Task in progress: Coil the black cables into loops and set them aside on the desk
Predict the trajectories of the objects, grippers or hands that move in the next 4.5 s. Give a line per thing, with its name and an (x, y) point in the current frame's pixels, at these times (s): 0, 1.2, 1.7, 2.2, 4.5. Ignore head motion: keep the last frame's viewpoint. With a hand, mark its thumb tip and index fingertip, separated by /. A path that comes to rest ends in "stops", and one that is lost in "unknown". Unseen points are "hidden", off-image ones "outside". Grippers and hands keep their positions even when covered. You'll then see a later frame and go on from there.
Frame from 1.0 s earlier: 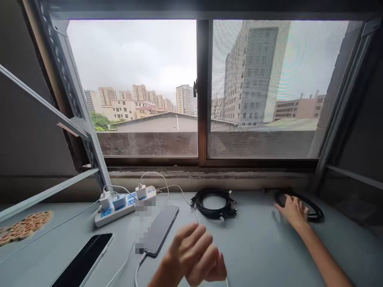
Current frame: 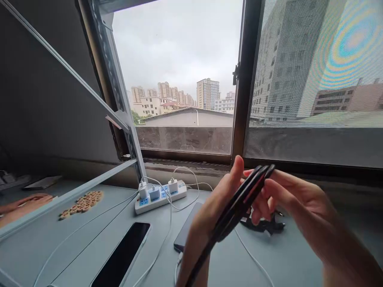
black cable: (241, 203) (297, 182) (299, 181) (295, 190) (312, 179)
left hand: (240, 161)/(261, 216) (182, 145)/(194, 157) (162, 147)/(176, 160) (177, 150)/(198, 152) (212, 148)/(225, 171)
right hand: (258, 182)/(249, 192) (347, 150)/(322, 141) unknown

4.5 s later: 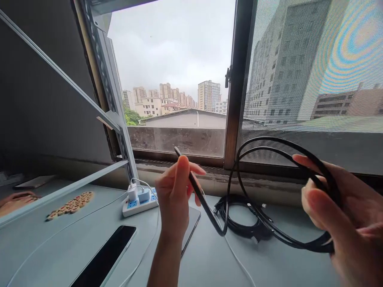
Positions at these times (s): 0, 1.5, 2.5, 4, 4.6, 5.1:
black cable: (278, 194) (247, 183) (278, 178) (258, 199) (256, 200) (256, 204)
left hand: (182, 156)/(200, 179) (207, 163)/(196, 194) (251, 178)/(250, 174) (225, 163)/(229, 195) (223, 162)/(226, 153) (243, 170)/(242, 183)
right hand: (299, 186)/(298, 158) (255, 176)/(255, 164) (307, 195)/(297, 178) (270, 173)/(263, 165) (267, 175)/(259, 167) (262, 173)/(256, 165)

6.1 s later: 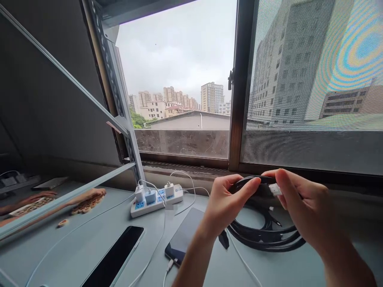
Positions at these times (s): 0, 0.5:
black cable: (265, 212) (259, 217)
left hand: (262, 177)/(248, 200) (250, 171)/(244, 168)
right hand: (276, 174)/(266, 189) (245, 193)/(244, 181)

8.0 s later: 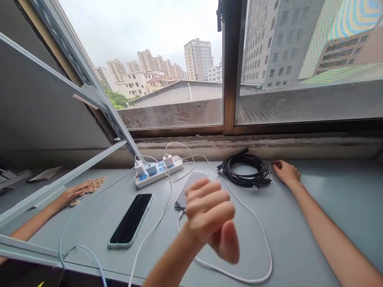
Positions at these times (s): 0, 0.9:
left hand: (237, 218)/(227, 226) (258, 237)/(247, 243)
right hand: (274, 165)/(273, 164) (275, 175)/(280, 182)

